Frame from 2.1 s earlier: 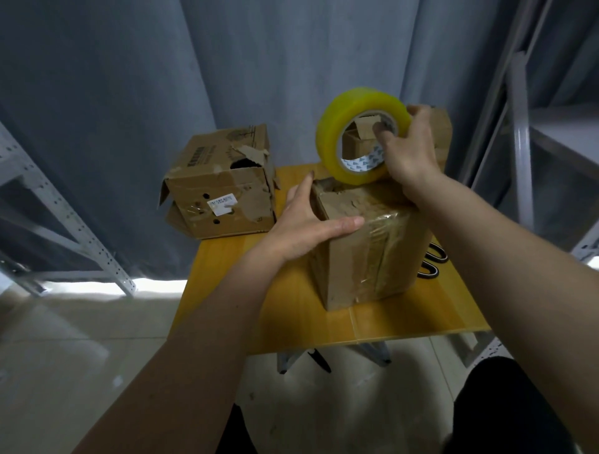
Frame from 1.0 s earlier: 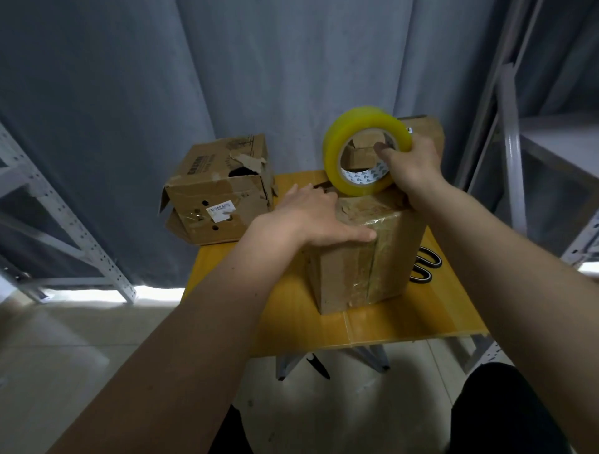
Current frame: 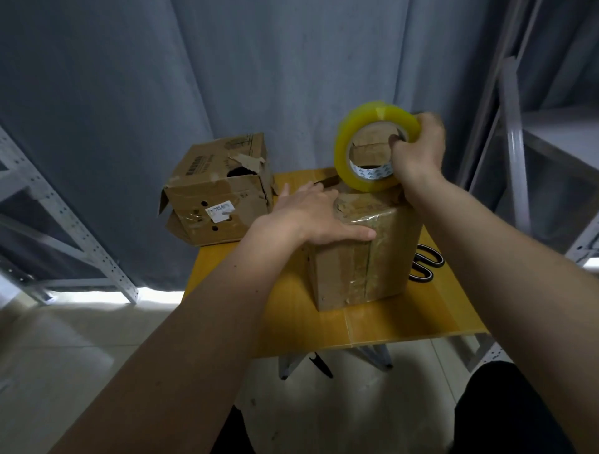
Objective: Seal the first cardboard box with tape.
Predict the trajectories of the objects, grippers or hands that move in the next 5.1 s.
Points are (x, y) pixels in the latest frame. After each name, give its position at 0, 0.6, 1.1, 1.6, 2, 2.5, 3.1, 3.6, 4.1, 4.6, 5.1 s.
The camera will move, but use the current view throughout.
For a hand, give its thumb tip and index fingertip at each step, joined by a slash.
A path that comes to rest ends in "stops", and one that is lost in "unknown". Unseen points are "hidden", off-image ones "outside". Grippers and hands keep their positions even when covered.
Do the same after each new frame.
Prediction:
yellow tape roll: (377, 147) (369, 148) (360, 148) (402, 159) (406, 163) (410, 179) (402, 195) (398, 199) (408, 125) (307, 167) (308, 172)
cardboard box with large 4977 shipping label: (365, 243) (357, 242) (329, 244) (324, 244) (326, 243) (326, 243) (327, 244) (329, 247) (357, 205) (344, 247) (341, 246)
left hand: (373, 234)/(336, 189) (379, 238)/(342, 189) (365, 243)/(322, 182) (358, 238)/(322, 181) (365, 245)/(339, 182) (386, 240)/(356, 177) (394, 234)/(360, 163) (386, 237)/(369, 180) (393, 209)/(348, 127) (332, 248)/(293, 194) (324, 252)/(290, 203)
right hand: (398, 134)/(404, 124) (372, 151)/(374, 151) (366, 147)/(364, 153) (412, 153)/(409, 144) (409, 166)/(416, 160) (390, 196)/(385, 194) (382, 212)/(374, 214) (377, 216)/(371, 217) (389, 138)/(398, 140) (315, 174)/(324, 183) (317, 166)/(329, 171)

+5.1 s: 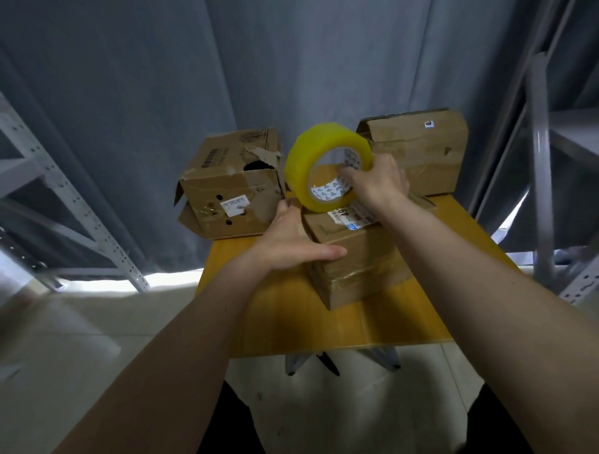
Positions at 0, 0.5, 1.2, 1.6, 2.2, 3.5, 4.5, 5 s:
yellow tape roll: (328, 168) (391, 156) (399, 149) (395, 150) (399, 152) (426, 169) (429, 171) (375, 117)
cardboard box with large 4977 shipping label: (361, 245) (360, 242) (348, 240) (349, 241) (347, 239) (347, 239) (350, 232) (363, 227)
left hand: (344, 251)/(309, 200) (333, 254)/(297, 182) (315, 257)/(286, 190) (319, 252)/(287, 192) (393, 226)/(328, 166) (397, 228)/(347, 174) (421, 228)/(397, 150) (399, 203)/(340, 141)
right hand: (339, 162)/(350, 168) (404, 139)/(416, 141) (406, 143)/(412, 145) (392, 160)/(399, 168) (410, 159)/(413, 159) (436, 166)/(436, 174) (404, 186)/(405, 188) (377, 138)/(384, 129)

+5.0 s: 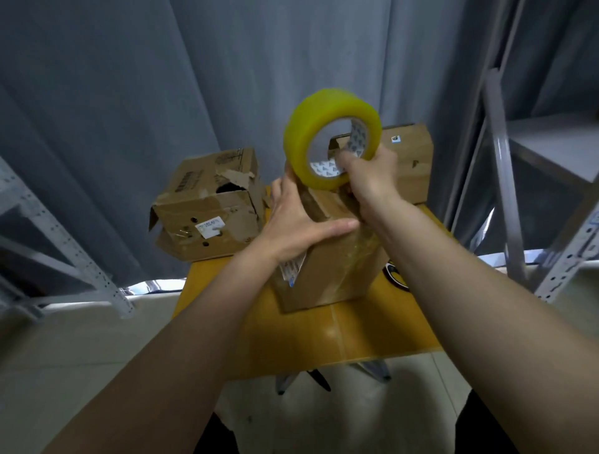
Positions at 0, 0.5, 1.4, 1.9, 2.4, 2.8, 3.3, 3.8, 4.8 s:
yellow tape roll: (332, 139) (279, 168) (362, 143) (359, 145) (358, 140) (380, 142) (392, 148) (403, 157) (416, 186)
cardboard box with large 4977 shipping label: (328, 245) (331, 256) (339, 248) (341, 247) (340, 247) (341, 246) stops
left hand: (356, 222)/(302, 163) (319, 245)/(304, 218) (327, 241)/(284, 189) (362, 197)/(322, 160) (367, 195)/(320, 160) (366, 195)/(315, 153) (366, 195)/(321, 157) (370, 196)/(329, 158) (370, 198)/(342, 174)
right hand: (336, 159)/(341, 150) (294, 175)/(301, 158) (377, 121)/(376, 136) (370, 133)/(371, 149) (370, 121)/(372, 148) (387, 132)/(391, 155) (399, 138)/(399, 159) (397, 147)/(390, 168) (412, 183)/(386, 199)

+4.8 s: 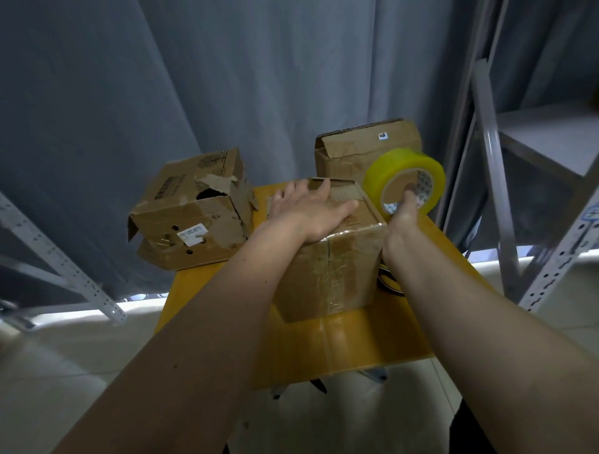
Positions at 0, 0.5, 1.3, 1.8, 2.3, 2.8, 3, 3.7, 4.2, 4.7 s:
yellow tape roll: (403, 185) (389, 190) (367, 207) (358, 206) (347, 200) (361, 213) (354, 207) (341, 208) (344, 200) (336, 189)
cardboard box with large 4977 shipping label: (328, 251) (321, 257) (300, 273) (305, 280) (313, 288) (305, 287) (303, 290) stops
black-handled scissors: (388, 280) (388, 280) (388, 280) (388, 280) (387, 271) (392, 266) (401, 246) (405, 215) (403, 242) (407, 260)
left hand: (355, 200)/(326, 176) (371, 192)/(340, 155) (318, 195)/(319, 193) (314, 197)/(318, 192) (347, 194)/(333, 194) (365, 204)/(349, 203) (355, 189)/(343, 193) (337, 206)/(335, 214) (329, 212)/(336, 202) (332, 203)/(333, 192)
right hand: (399, 182)/(374, 200) (366, 200)/(351, 213) (361, 227)/(365, 230) (384, 215)/(391, 211) (376, 265)/(388, 269) (382, 280)/(397, 272) (374, 265)/(379, 265) (373, 212)/(357, 247) (394, 241)/(384, 283) (406, 260)/(400, 303)

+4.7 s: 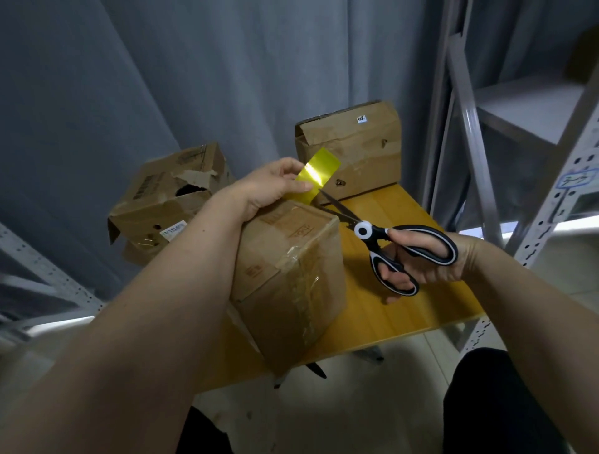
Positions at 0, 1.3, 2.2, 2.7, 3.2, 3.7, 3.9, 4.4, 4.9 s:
yellow tape roll: (314, 175) (317, 172) (313, 168) (312, 167) (307, 159) (310, 174) (316, 180) (261, 149) (264, 146)
black-handled scissors: (376, 238) (346, 217) (336, 213) (339, 208) (334, 203) (346, 187) (349, 183) (365, 186) (356, 264)
left hand: (311, 190)/(310, 178) (314, 177)/(308, 175) (307, 173)/(303, 172) (308, 170)/(302, 170) (303, 162)/(295, 164) (292, 157)/(306, 175) (310, 189)/(313, 178) (279, 160)/(267, 148) (276, 144)/(270, 144)
right hand: (383, 240)/(383, 283) (345, 210)/(365, 248) (330, 205)/(350, 248) (336, 201)/(365, 234) (335, 204)/(346, 240) (359, 171)/(349, 234) (368, 163)/(355, 233) (352, 184)/(358, 219) (337, 182)/(341, 196)

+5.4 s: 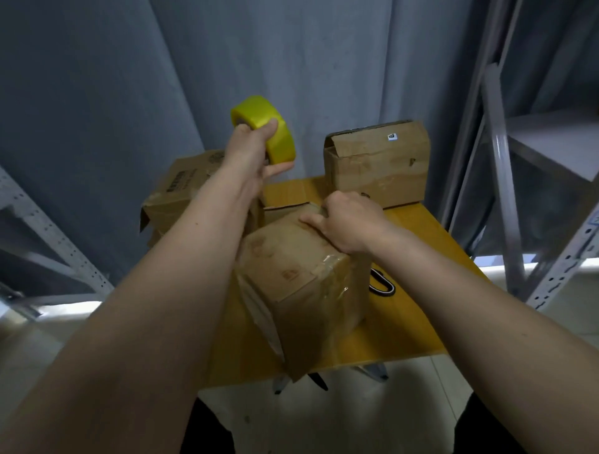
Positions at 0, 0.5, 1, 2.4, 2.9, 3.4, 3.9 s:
yellow tape roll: (264, 130) (212, 247) (221, 241) (218, 199) (301, 201) (326, 211) (305, 207)
cardboard box with large 4977 shipping label: (301, 284) (316, 295) (317, 315) (315, 263) (321, 269) stops
left hand: (276, 124)/(273, 125) (227, 241)/(223, 249) (241, 245)/(237, 250) (242, 216)/(235, 212) (256, 200)/(288, 205) (286, 245)/(290, 234) (288, 239)/(288, 234)
right hand: (296, 211)/(326, 224) (333, 212)/(348, 234) (371, 283)/(368, 297) (288, 241)/(297, 230) (337, 140)/(298, 176) (321, 151)/(329, 182) (253, 187)/(275, 167)

